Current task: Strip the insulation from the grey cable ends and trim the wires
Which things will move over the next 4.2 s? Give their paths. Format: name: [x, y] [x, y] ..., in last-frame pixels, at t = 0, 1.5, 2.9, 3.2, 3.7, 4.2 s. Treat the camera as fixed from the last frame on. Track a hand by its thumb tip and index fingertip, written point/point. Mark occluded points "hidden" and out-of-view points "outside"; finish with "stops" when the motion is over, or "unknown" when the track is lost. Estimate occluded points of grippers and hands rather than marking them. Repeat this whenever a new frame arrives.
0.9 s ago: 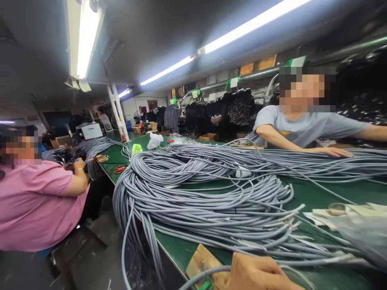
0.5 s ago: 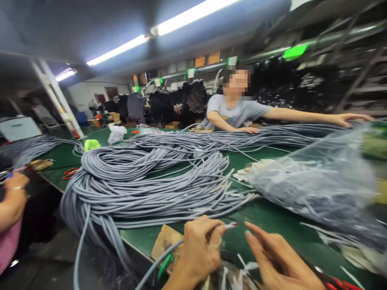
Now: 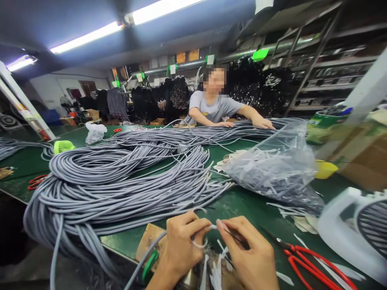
right hand: [216, 224]/[217, 229] [215, 223]/[211, 214] [219, 221]/[218, 205] [218, 222]/[218, 212] stops

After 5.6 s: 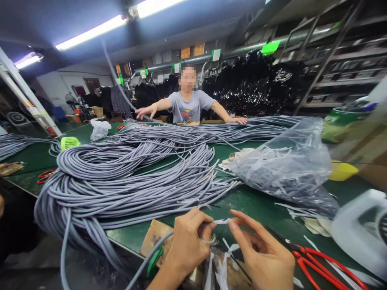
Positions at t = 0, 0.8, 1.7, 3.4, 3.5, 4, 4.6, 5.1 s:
grey cable: [158, 244] [157, 245] [159, 245] [153, 249] [152, 251] [145, 258] [141, 266] [138, 266]
thin dark blade tool: [253, 241] [238, 241] [226, 246] hidden [247, 264] [246, 287] outside [230, 286]
white cable wrapping strip: hidden hidden [213, 229] hidden [223, 243] [223, 249] [219, 249] [210, 241]
left hand: [210, 222]/[214, 227] [210, 219]/[215, 220] [205, 225]/[217, 221] [213, 234]/[225, 230] [209, 232]/[223, 229] [208, 237]/[227, 238] [210, 233]/[220, 228] [203, 222]/[212, 221]
right hand: [230, 222]/[229, 214] [215, 230]/[209, 225] [212, 227]/[214, 249] unknown

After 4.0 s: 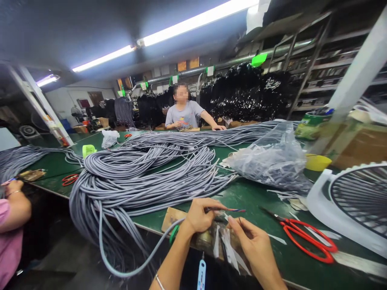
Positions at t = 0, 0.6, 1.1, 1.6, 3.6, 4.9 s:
grey cable: [169, 229] [167, 235] [165, 235] [167, 231] [190, 174] [184, 203]
red-handled scissors: [296, 230] [296, 230] [296, 230] [296, 230] [324, 238] [239, 197]
thin dark blade tool: [241, 223] [242, 232] [232, 230] hidden [243, 203] hidden
white cable wrapping strip: [227, 216] [224, 216] [217, 213] [220, 210] [208, 166] [234, 184]
left hand: [216, 212]/[229, 210] [217, 209]/[224, 205] [211, 203]/[218, 202] [204, 200]/[210, 196] [196, 168]/[197, 164] [216, 164]/[216, 179]
right hand: [227, 219]/[230, 233] [225, 220]/[229, 235] [219, 218]/[218, 229] [235, 214]/[224, 213] [306, 217]/[316, 224] [234, 184]/[236, 187]

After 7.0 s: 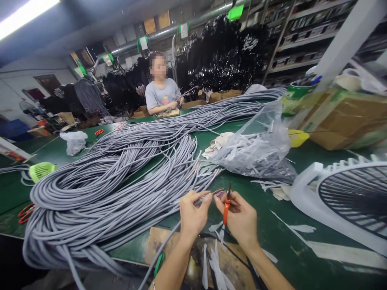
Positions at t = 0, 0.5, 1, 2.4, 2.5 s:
grey cable: [168, 238] [166, 239] [163, 249] [166, 244] [165, 244]
red-handled scissors: [227, 207] [229, 207] [235, 203] [222, 211] [221, 213]
left hand: [209, 193]/[213, 192] [211, 195]/[212, 197] [210, 194]/[206, 196] [199, 197]/[210, 203] [199, 197]/[208, 204]
right hand: [212, 198]/[221, 203] [211, 201]/[222, 208] [217, 194]/[228, 203] [215, 202]/[222, 213] [216, 203]/[221, 214]

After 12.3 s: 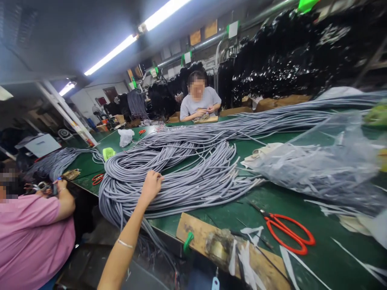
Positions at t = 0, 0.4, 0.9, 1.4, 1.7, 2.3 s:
thin dark blade tool: [252, 231] [252, 231] [252, 231] [244, 199] [238, 179] [254, 187]
grey cable: [156, 175] [138, 225] [168, 206] [180, 170] [219, 181] [230, 188]
left hand: [161, 177]/[162, 180] [141, 221]/[139, 227] [175, 201]/[178, 198] [182, 169]/[183, 167] [221, 178]/[225, 180] [226, 188]/[230, 198]

